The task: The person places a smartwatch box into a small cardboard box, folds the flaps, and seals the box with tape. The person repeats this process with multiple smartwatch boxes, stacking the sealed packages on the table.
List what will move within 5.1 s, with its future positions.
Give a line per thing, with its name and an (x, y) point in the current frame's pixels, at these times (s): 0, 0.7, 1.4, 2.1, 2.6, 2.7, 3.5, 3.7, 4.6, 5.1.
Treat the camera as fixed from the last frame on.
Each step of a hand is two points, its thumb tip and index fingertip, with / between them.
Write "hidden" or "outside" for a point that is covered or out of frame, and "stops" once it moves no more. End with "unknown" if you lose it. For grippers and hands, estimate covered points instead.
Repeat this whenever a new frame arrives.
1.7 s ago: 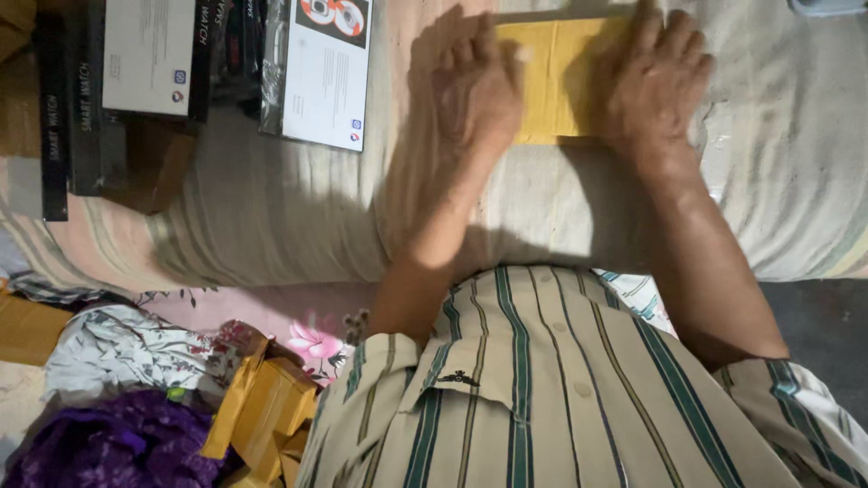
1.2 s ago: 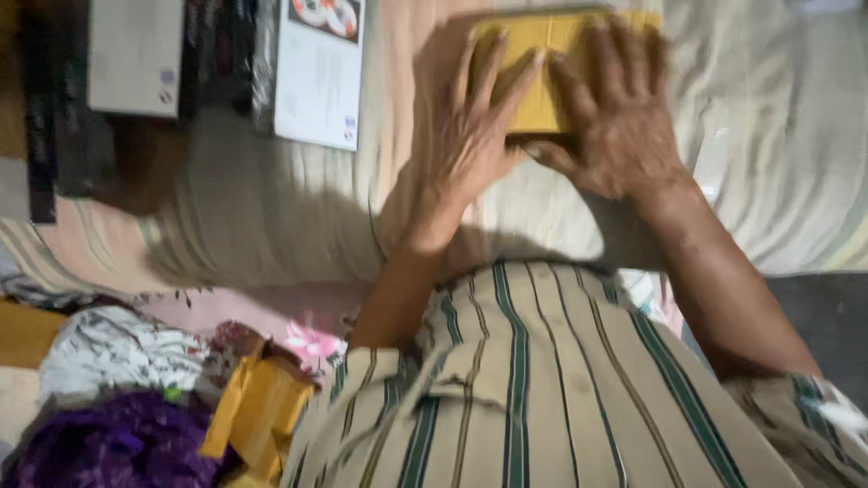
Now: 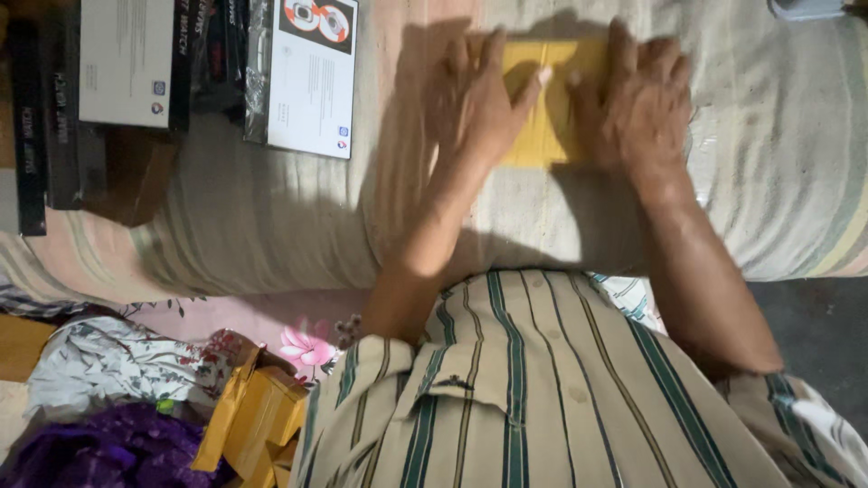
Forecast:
sealed yellow cardboard box: (564, 103) (561, 124) (560, 124) (562, 126) (555, 130) (555, 132) (558, 170) (569, 138) (570, 119) (405, 190)
left hand: (542, 83)/(497, 31) (516, 92)/(492, 59) (520, 98)/(487, 62) (514, 93)/(459, 67) (531, 120)/(454, 62) (512, 104)/(460, 59) (528, 173)/(497, 131) (544, 140)/(503, 86) (501, 98)/(471, 65) (689, 105)/(673, 11)
right hand: (571, 86)/(624, 21) (599, 102)/(620, 71) (568, 106)/(624, 53) (610, 94)/(646, 59) (553, 122)/(655, 48) (576, 109)/(652, 53) (605, 175)/(608, 123) (591, 134)/(623, 80) (617, 119)/(671, 73) (525, 166)/(536, 135)

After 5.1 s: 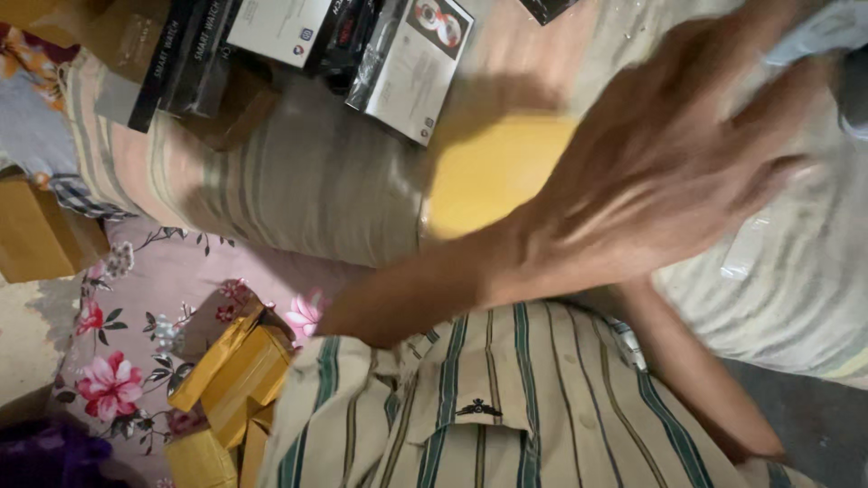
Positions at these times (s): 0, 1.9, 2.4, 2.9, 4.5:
sealed yellow cardboard box: (499, 174) hidden hidden hidden (384, 327)
right hand: (596, 192)/(611, 169) (613, 211)/(623, 181) (613, 208)/(621, 178) (622, 198)/(634, 172) (674, 141)/(689, 153)

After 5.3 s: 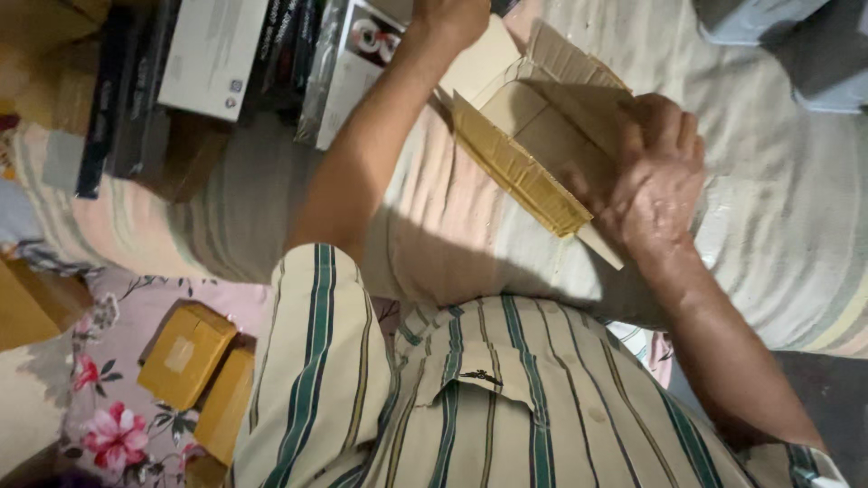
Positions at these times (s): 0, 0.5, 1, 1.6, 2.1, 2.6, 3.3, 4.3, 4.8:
yellow cardboard box with flaps: (549, 146) (530, 150) (517, 187) (528, 156) (510, 161) (565, 172) (554, 175) (545, 186) (565, 187)
black ULTRA smartwatch box: hidden hidden (576, 36) (543, 159) (522, 165) (571, 184) (520, 171) (539, 201) (565, 188)
right hand: (573, 176)/(620, 114) (523, 212)/(611, 107) (535, 214)/(610, 107) (561, 228)/(595, 163) (615, 198)/(616, 165) (665, 179)/(688, 142) (518, 194)/(518, 129) (603, 188)/(619, 150) (750, 191)/(733, 154)

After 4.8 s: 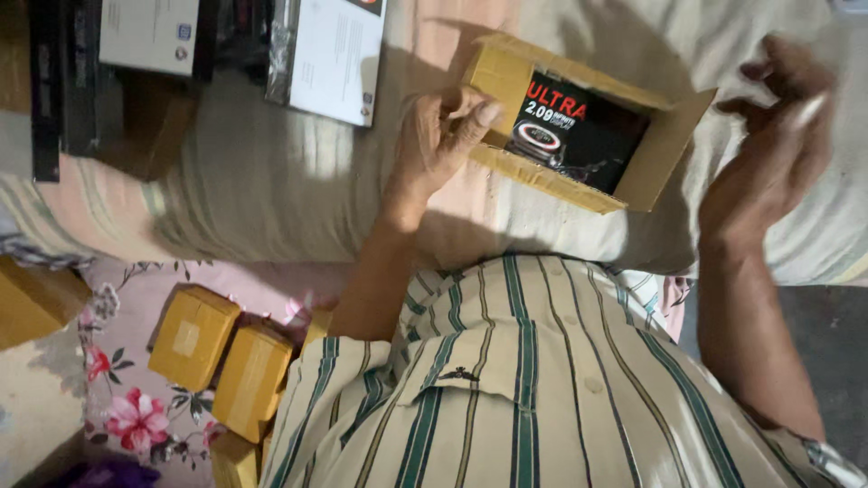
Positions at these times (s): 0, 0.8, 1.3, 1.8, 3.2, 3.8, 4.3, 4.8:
yellow cardboard box with flaps: (570, 129) (564, 123) (586, 109) (593, 117) (598, 79) (598, 79) (598, 79) (603, 94)
strip of brown tape: hidden hidden hidden hidden hidden hidden outside (661, 60)
left hand: (490, 111)/(486, 116) (507, 81)/(456, 41) (565, 116)/(483, 36) (549, 113)/(535, 56) outside unknown
right hand: (790, 107)/(768, 66) (701, 152)/(699, 100) (691, 86)/(683, 70) (658, 123)/(667, 88) unknown

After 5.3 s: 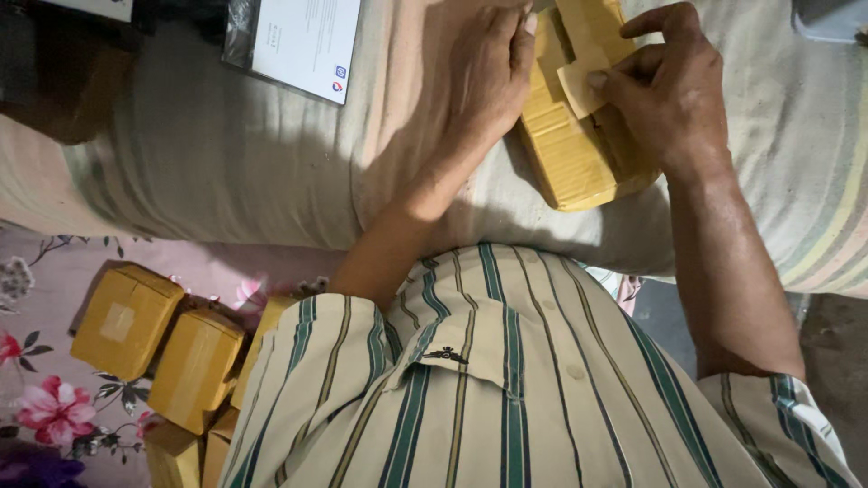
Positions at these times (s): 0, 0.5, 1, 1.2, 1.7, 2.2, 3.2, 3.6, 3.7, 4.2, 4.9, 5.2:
yellow cardboard box with flaps: (586, 108) (585, 112) (587, 111) (591, 111) (573, 93) (589, 101) (589, 101) (613, 107) (612, 108) (585, 103) (591, 108) (582, 106)
strip of brown tape: (586, 84) (582, 90) (584, 102) stops
left hand: (533, 18)/(526, 8) (579, 62)/(566, 4) (566, 69)/outside (565, 52)/outside (470, 137)/(460, 102) (448, 137)/(458, 103) (483, 133)/(488, 81) (610, 100)/(598, 30) (599, 82)/(589, 22) (565, 64)/(552, 27) (569, 33)/(549, 18) (572, 39)/(568, 21)
right hand: (603, 84)/(638, 38) (600, 83)/(636, 45) (665, 98)/(729, 63) (668, 153)/(726, 129) (563, 95)/(665, 7) (488, 149)/(554, 62) (516, 162)/(558, 92) (616, 103)/(680, 44) (594, 109)/(658, 45) (597, 80)/(641, 35) (629, 66)/(639, 54) (610, 75)/(618, 58)

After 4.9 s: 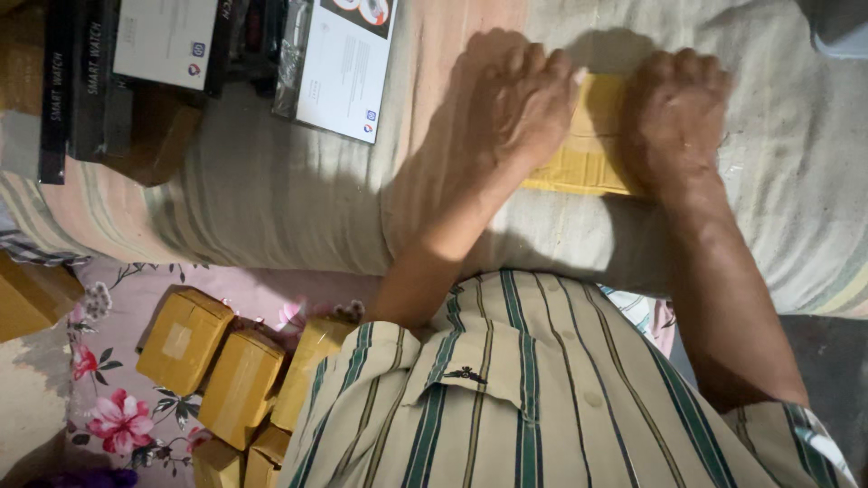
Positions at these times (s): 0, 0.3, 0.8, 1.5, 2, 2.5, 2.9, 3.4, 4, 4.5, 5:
yellow cardboard box with flaps: (605, 136) (596, 134) (605, 145) (595, 135) (615, 144) (584, 133) (588, 129) (577, 134) (586, 142) (597, 118) (600, 120)
left hand: (578, 70)/(559, 57) (581, 75)/(577, 59) (568, 92)/(569, 64) (543, 204)/(537, 125) (530, 134)/(509, 66) (550, 104)/(544, 48) (552, 88)/(547, 75) (532, 93)/(540, 80) (546, 160)/(522, 87) (537, 188)/(564, 82) (543, 188)/(567, 82)
right hand: (641, 95)/(651, 84) (623, 104)/(630, 89) (631, 108)/(646, 89) (597, 213)/(642, 137) (666, 146)/(743, 76) (602, 111)/(636, 49) (590, 99)/(609, 66) (607, 88)/(613, 72) (622, 133)/(657, 85) (571, 186)/(604, 77) (589, 183)/(622, 91)

